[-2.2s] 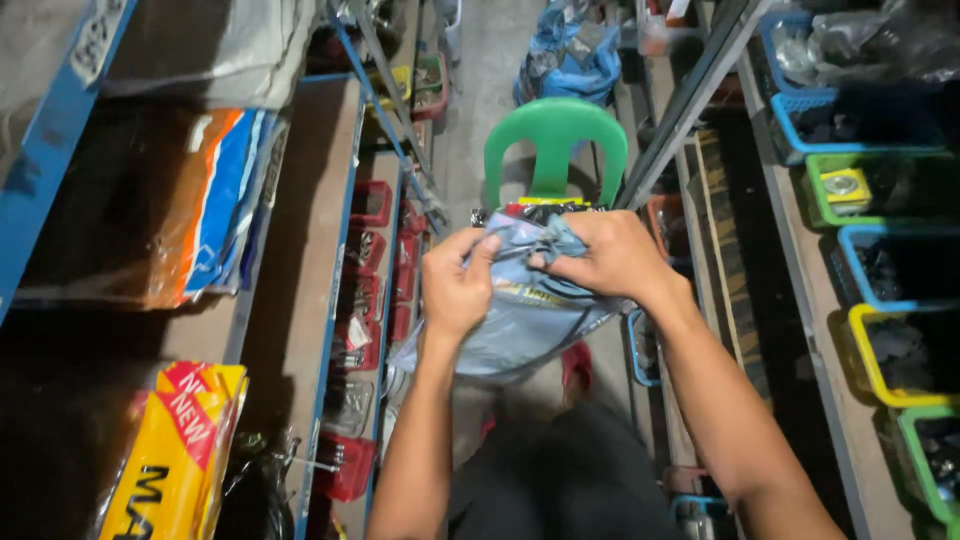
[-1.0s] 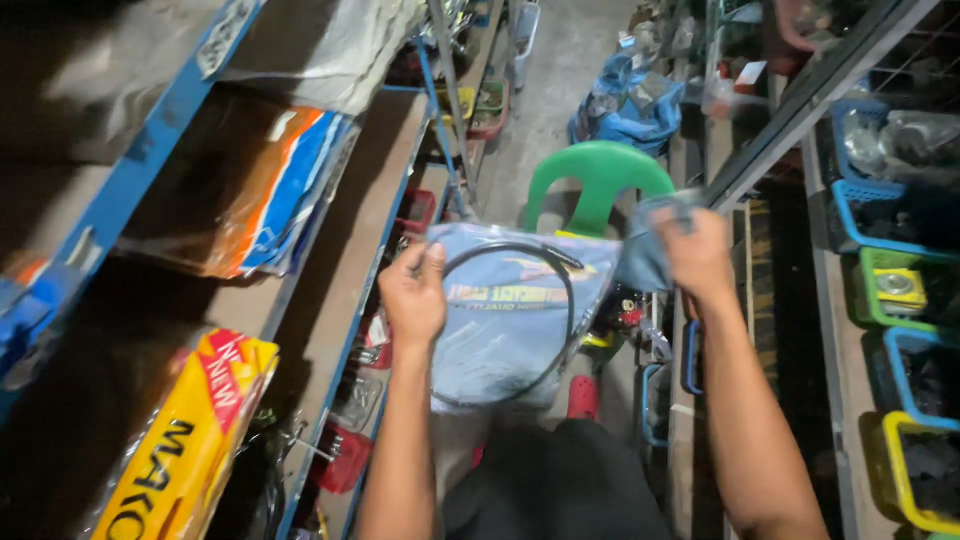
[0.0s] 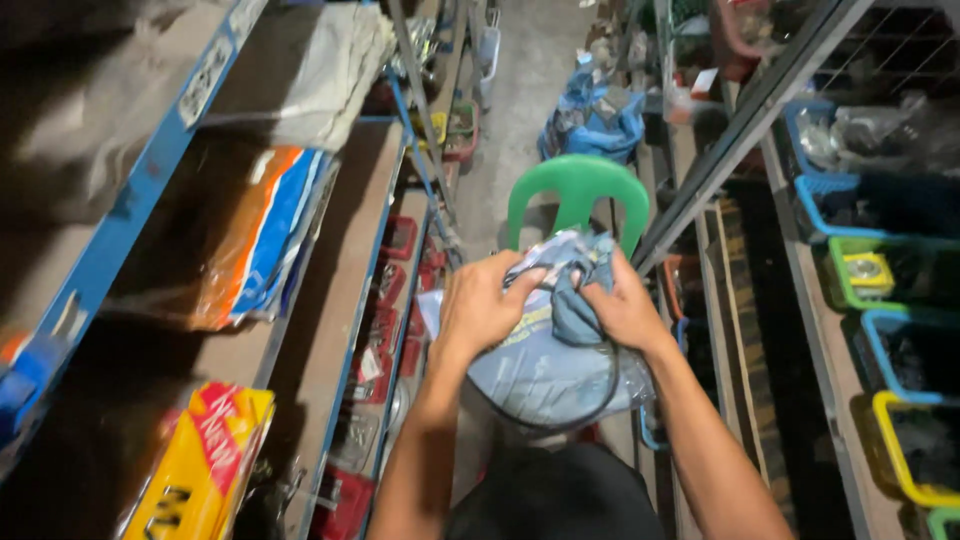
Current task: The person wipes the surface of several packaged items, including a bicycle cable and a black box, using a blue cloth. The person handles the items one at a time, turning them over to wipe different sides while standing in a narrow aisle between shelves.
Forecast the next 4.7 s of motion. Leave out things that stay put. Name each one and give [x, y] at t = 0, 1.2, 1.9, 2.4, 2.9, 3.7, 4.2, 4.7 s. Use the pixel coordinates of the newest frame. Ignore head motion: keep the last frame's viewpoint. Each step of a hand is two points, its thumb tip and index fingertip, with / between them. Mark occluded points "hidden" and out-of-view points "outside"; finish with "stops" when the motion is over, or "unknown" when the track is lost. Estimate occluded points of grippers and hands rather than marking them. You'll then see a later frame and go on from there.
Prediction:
blue cloth: [581, 293] [605, 259] [553, 306] [601, 280] [628, 265] [582, 340] [569, 291] [608, 249]
black and grey motorcycle cable package: [540, 337] [510, 266] [503, 343] [550, 308] [579, 302] [492, 367] [544, 342] [594, 278]
left hand: [538, 276]/[524, 271] [433, 228]/[439, 230] [443, 295]/[451, 301] [492, 269]/[495, 276] [523, 265]/[523, 271] [416, 329]/[425, 332] [470, 301]/[476, 304] [514, 249]/[519, 252]
right hand: [574, 287]/[575, 264] [606, 269]/[613, 264] [544, 320]/[551, 314] [583, 289]/[593, 282] [618, 282]/[624, 265] [577, 359]/[585, 341] [552, 315]/[582, 287] [607, 230]/[610, 216]

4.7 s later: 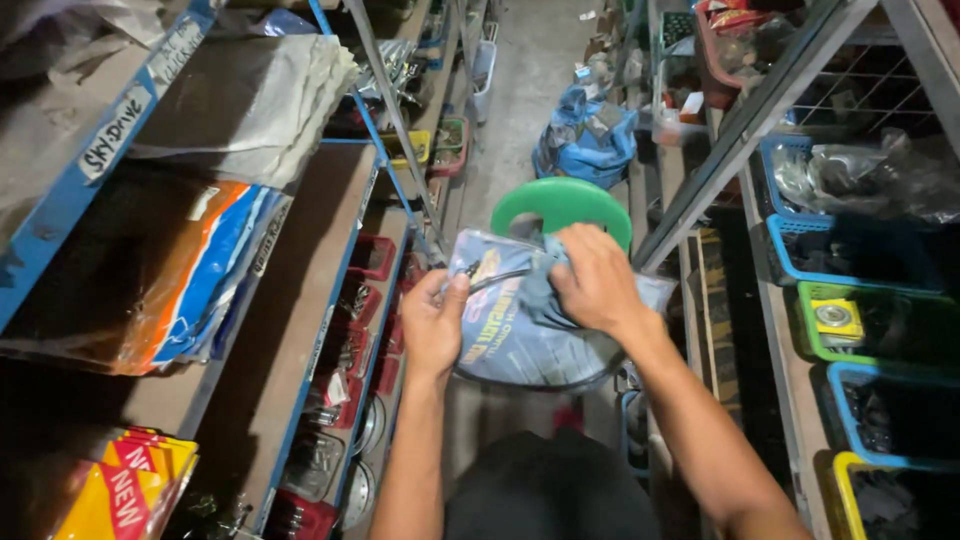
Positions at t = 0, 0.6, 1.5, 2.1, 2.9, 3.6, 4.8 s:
blue cloth: [546, 285] [532, 323] [592, 332] [424, 413] [522, 270] [528, 230] hidden
black and grey motorcycle cable package: [533, 312] [528, 345] [484, 440] [436, 361] [503, 248] [520, 294] [492, 381]
left hand: [458, 278]/[463, 281] [476, 317]/[463, 272] [404, 450]/[415, 420] [364, 408]/[410, 383] [493, 282]/[509, 248] [472, 330]/[501, 256] [439, 505]/[483, 472]
right hand: [542, 267]/[554, 252] [524, 296]/[556, 304] [616, 315]/[641, 340] [421, 468]/[419, 428] [497, 330]/[504, 289] [520, 276]/[514, 239] [536, 392]/[544, 375]

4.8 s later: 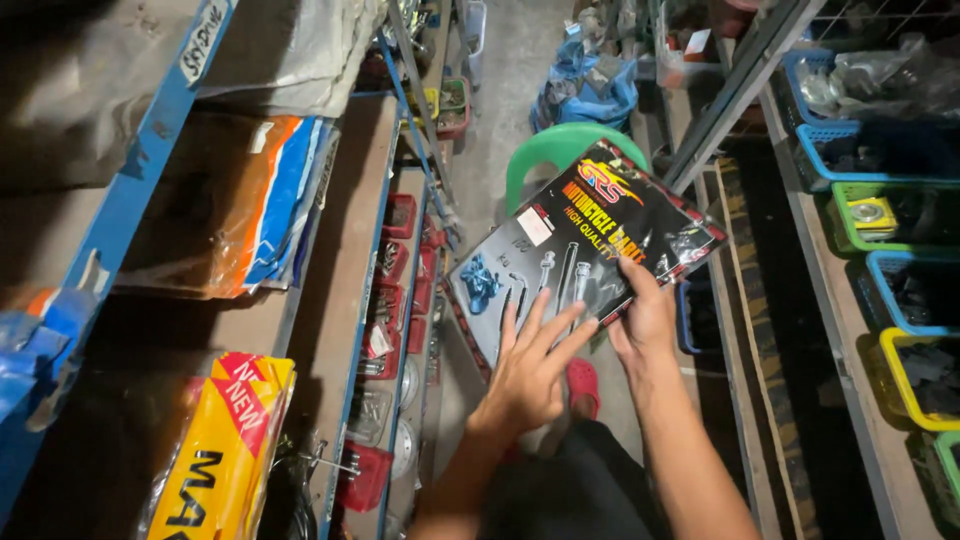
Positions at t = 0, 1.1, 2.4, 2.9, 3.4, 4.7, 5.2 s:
blue cloth: hidden [594, 188] [406, 306] [457, 307] [557, 279] [562, 258] [561, 256]
black and grey motorcycle cable package: [578, 255] [496, 222] [346, 338] [381, 284] stops
black cable package with red corner: [583, 260] [583, 260] [583, 260] [583, 260] [583, 260] [546, 269] [546, 270]
left hand: [551, 363]/[597, 319] [515, 261]/[500, 263] [343, 368]/[350, 384] [439, 337]/[436, 341] [529, 283]/[524, 285] [517, 244]/[507, 255] [522, 258]/[515, 259]
right hand: [626, 255]/[631, 239] [566, 186]/[562, 184] [368, 289]/[383, 288] [442, 274]/[445, 285] [556, 265]/[560, 274] [562, 259]/[562, 262] [560, 257]/[561, 259]

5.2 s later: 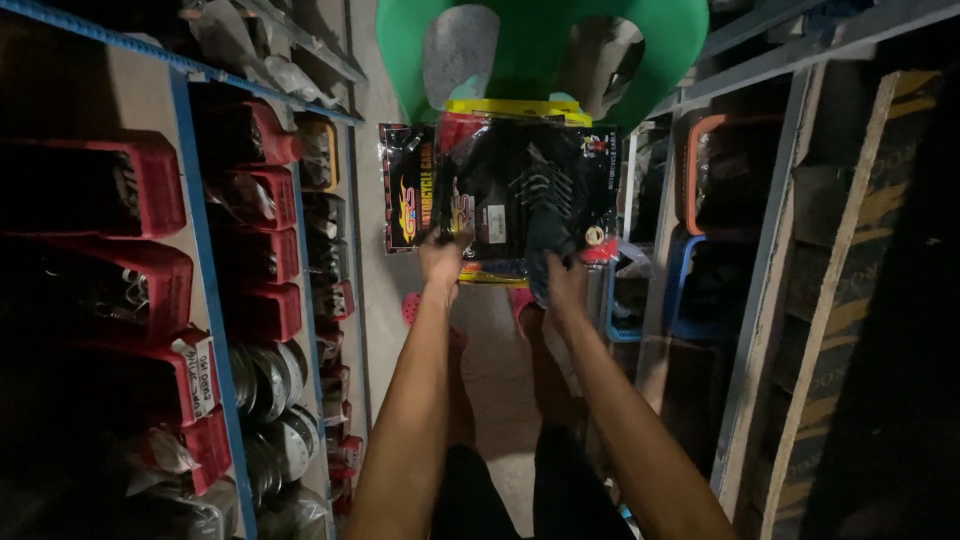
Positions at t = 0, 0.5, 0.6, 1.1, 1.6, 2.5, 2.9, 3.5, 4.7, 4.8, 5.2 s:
blue cloth: [549, 249] [547, 252] [548, 252] [539, 262] [641, 359] outside outside hidden outside hidden hidden
black cable package with red corner: [525, 191] [526, 190] [526, 189] [520, 191] [490, 296] outside outside hidden hidden hidden hidden
left hand: [467, 234]/[455, 230] [468, 231]/[458, 224] [468, 227]/[458, 220] [469, 220]/[467, 220] [384, 286]/[406, 272] outside outside outside unknown
right hand: [545, 257]/[547, 251] [547, 260]/[547, 252] [546, 260]/[546, 252] [541, 263]/[542, 257] [646, 362]/[647, 329] outside outside outside outside outside unknown

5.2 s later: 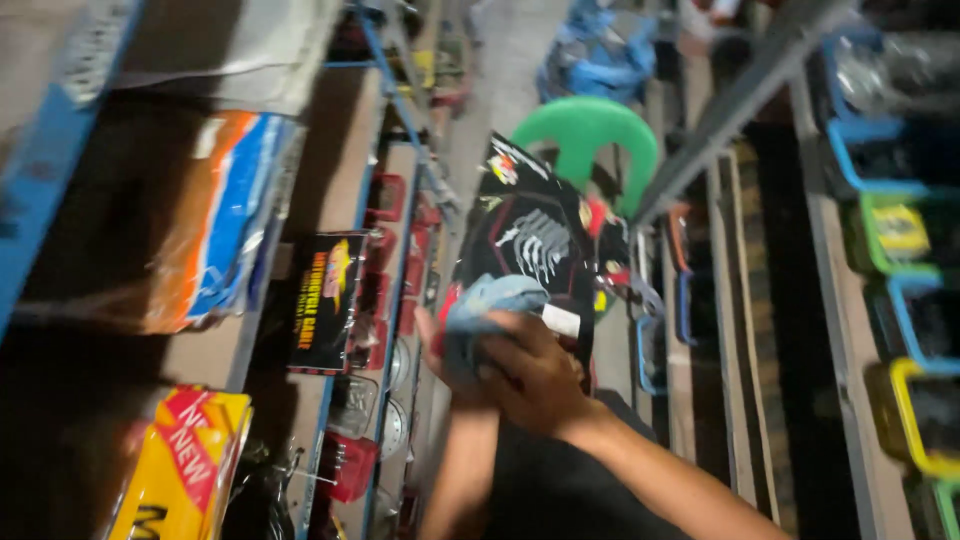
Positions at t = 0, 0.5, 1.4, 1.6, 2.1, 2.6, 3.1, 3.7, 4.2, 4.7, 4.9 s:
blue cloth: [487, 315] [508, 256] [565, 262] [542, 258] [492, 281] [498, 275] [547, 229] [560, 212] [508, 242] [472, 311] [455, 314]
black cable package with red corner: [525, 255] [559, 223] [553, 176] [545, 181] [527, 228] [519, 260] [556, 223] [580, 220] [539, 281] [483, 344] [494, 328]
left hand: [419, 315]/[456, 296] [471, 291]/[480, 297] [525, 297]/[540, 270] [517, 301]/[538, 266] [428, 261]/[485, 225] [460, 300]/[469, 272] [493, 277]/[511, 239] [518, 283]/[515, 223] [471, 326]/[488, 286] [427, 331]/[450, 297] [400, 314]/[438, 287]
right hand: [482, 371]/[482, 341] [499, 313]/[497, 248] [579, 315]/[565, 280] [562, 305]/[533, 262] [500, 339]/[496, 308] [499, 313]/[510, 249] [546, 289]/[531, 237] [554, 276]/[539, 226] [504, 297]/[496, 262] [469, 354]/[466, 325] [446, 368]/[440, 303]

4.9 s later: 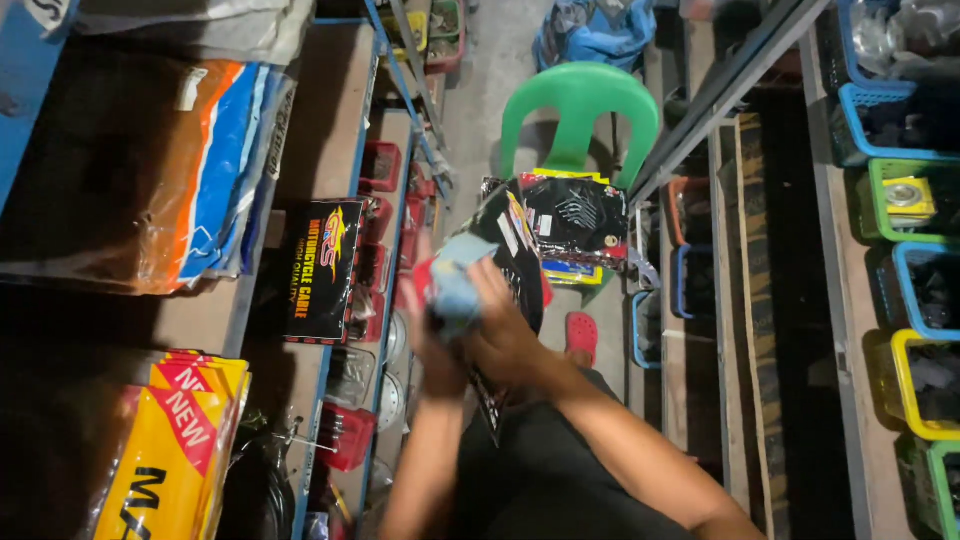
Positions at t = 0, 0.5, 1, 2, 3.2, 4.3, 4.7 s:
blue cloth: [456, 279] [510, 202] [530, 183] [466, 246] [521, 222] [507, 242] [524, 238]
black cable package with red corner: [495, 293] [529, 237] [562, 192] [489, 241] [541, 219] [547, 222] [521, 300]
left hand: [401, 282]/[438, 254] [503, 225]/[481, 186] [515, 235]/[517, 207] [460, 247]/[453, 214] [474, 234]/[488, 211] [471, 255]/[479, 231] [497, 274]/[505, 247]
right hand: [449, 332]/[441, 269] [497, 242]/[491, 219] [538, 214]/[513, 189] [473, 268]/[466, 248] [522, 267]/[516, 209] [514, 269]/[516, 218] [520, 268]/[508, 259]

